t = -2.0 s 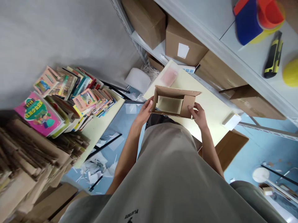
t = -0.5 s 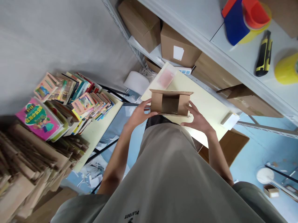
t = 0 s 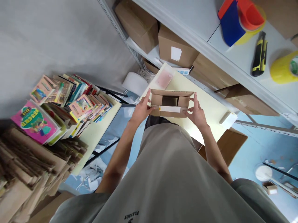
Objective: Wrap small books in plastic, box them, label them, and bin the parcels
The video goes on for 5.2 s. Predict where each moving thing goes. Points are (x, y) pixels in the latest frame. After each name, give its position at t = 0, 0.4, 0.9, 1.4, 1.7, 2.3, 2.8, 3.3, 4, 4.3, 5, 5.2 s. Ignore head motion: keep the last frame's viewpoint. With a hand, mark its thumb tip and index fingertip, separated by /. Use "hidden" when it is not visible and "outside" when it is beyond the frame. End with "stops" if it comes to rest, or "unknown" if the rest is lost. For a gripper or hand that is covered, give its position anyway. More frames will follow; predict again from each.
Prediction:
small cardboard box: (171, 103) (170, 105) (177, 108) (181, 108) (180, 108) (184, 105) stops
orange and blue tape dispenser: (240, 20) (240, 20) (240, 20) (240, 20) (240, 20) (236, 15) (224, 27) (184, 102) (179, 113) (179, 115) (191, 117) (184, 109)
left hand: (154, 107)/(149, 89) (154, 106)/(153, 107) (164, 104)/(161, 103) (172, 101)/(169, 101) (172, 100)/(168, 94) (219, 56)/(225, 48) (187, 86)/(189, 83) (175, 114)/(175, 113) (178, 98)/(174, 102) (179, 103)/(174, 104) (164, 98)/(162, 102) (164, 94)/(163, 99)
right hand: (183, 110)/(195, 91) (184, 108)/(184, 107) (193, 107)/(192, 105) (195, 108)/(194, 114) (198, 108)/(202, 107) (226, 21)/(237, 15) (210, 48)/(225, 37) (177, 109)/(176, 108) (173, 124)/(175, 113) (174, 127)/(176, 113) (187, 119)/(196, 122) (178, 111)/(190, 116)

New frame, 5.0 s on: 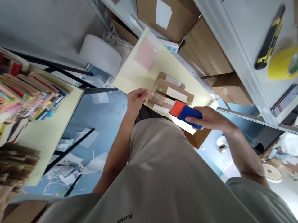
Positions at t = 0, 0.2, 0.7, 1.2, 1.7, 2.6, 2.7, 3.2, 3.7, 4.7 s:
small cardboard box: (171, 96) (171, 96) (168, 94) (173, 96) (174, 99) (176, 98) (176, 98) (176, 98) (176, 98) (177, 102)
orange and blue tape dispenser: (186, 115) (179, 106) (176, 101) (180, 103) (211, 116) (202, 123) (196, 120) (178, 107) (175, 104) (218, 115)
left hand: (151, 89)/(148, 93) (150, 82)/(148, 88) (155, 86)/(153, 91) (171, 105)/(174, 85) (168, 104)/(169, 83) (168, 100)/(163, 106) (162, 98)/(159, 102) (158, 90)/(154, 94) (162, 95)/(157, 97) (163, 102)/(166, 97)
right hand: (183, 120)/(191, 121) (173, 110)/(184, 115) (167, 102)/(179, 108) (173, 104)/(183, 112) (206, 118)/(214, 126) (203, 131)/(205, 130) (194, 127)/(199, 126) (168, 107)/(184, 116) (161, 102)/(178, 113) (206, 107)/(226, 128)

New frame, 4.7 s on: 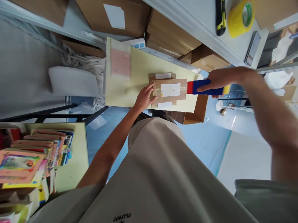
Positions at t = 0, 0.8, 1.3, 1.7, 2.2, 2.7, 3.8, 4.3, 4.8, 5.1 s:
small cardboard box: (168, 91) (167, 88) (167, 88) (167, 88) (168, 87) (168, 88) (171, 91) (175, 92) (174, 92) (172, 92)
orange and blue tape dispenser: (205, 87) (209, 100) (185, 99) (173, 97) (170, 96) (171, 96) (182, 90) (214, 92) (200, 98) (189, 96)
left hand: (157, 97)/(157, 92) (175, 93)/(176, 93) (153, 94)/(152, 97) (154, 90)/(152, 93) (155, 94)/(154, 94) (165, 98)/(162, 87) (167, 96)/(167, 87) (164, 96)/(164, 87) (164, 96)/(160, 87) (163, 95)/(157, 87)
right hand: (193, 85)/(215, 94) (215, 107)/(211, 104) (180, 103)/(192, 104) (165, 99)/(180, 101) (161, 98)/(178, 99) (163, 99)/(178, 101) (171, 93)/(185, 95) (210, 94)/(219, 94) (198, 100)/(204, 101) (191, 98)/(193, 99)

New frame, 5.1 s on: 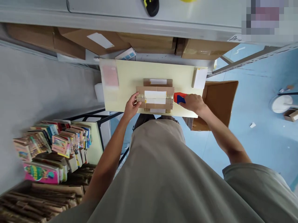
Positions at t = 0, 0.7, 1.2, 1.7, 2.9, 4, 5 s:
small cardboard box: (156, 97) (154, 101) (154, 101) (156, 98) (143, 93) (141, 87) (129, 88)
orange and blue tape dispenser: (182, 98) (123, 27) outside outside stops
pink book in plastic wrap: (110, 76) (110, 76) (110, 76) (110, 76) (110, 76) (110, 76) (103, 78)
left hand: (141, 102)/(139, 93) (122, 69)/(104, 30) (119, 59)/(109, 36) (145, 99)/(143, 98) (116, 85)/(127, 83) (119, 92)/(118, 95) unknown
right hand: (180, 103)/(186, 103) (131, 58)/(134, 31) outside (161, 99)/(177, 92) (167, 87)/(165, 86) (163, 87)/(167, 94) (138, 92)/(144, 89)

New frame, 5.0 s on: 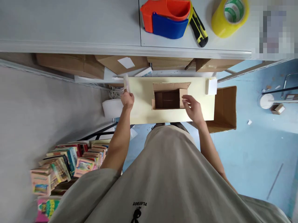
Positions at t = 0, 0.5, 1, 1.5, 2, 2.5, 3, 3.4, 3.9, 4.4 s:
small cardboard box: (169, 97) (176, 98) (195, 97) (174, 98) (173, 97) (171, 99) stops
pink book in plastic wrap: (141, 92) (146, 93) (185, 84) (180, 91) (165, 102) (171, 102) (171, 102) hidden hidden hidden
right hand: (182, 99)/(180, 97) (180, 99)/(181, 93) (191, 93)/(184, 88) (186, 91)/(185, 91) (176, 100)/(171, 100) (189, 104)/(190, 95) (187, 103)/(186, 94) (187, 102)/(185, 91) (189, 99)/(186, 99) (191, 94)/(186, 94)

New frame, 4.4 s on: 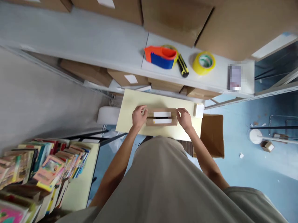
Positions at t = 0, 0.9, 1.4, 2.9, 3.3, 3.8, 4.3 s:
small cardboard box: (162, 116) (166, 118) (166, 118) (166, 118) (160, 117) (149, 117) (153, 116)
orange and blue tape dispenser: (161, 57) (159, 98) (162, 115) (159, 117) (159, 116) (157, 117) (158, 119)
left hand: (146, 109)/(147, 106) (152, 114)/(151, 111) (155, 119)/(154, 116) (144, 114)/(144, 118) (148, 114)/(149, 118) (148, 117)/(147, 117) (155, 121)/(154, 116)
right hand: (177, 111)/(174, 111) (156, 107)/(158, 103) (159, 122)/(160, 119) (153, 121)/(164, 122) (152, 119)/(163, 120) (150, 120)/(161, 121) (150, 122)/(160, 122)

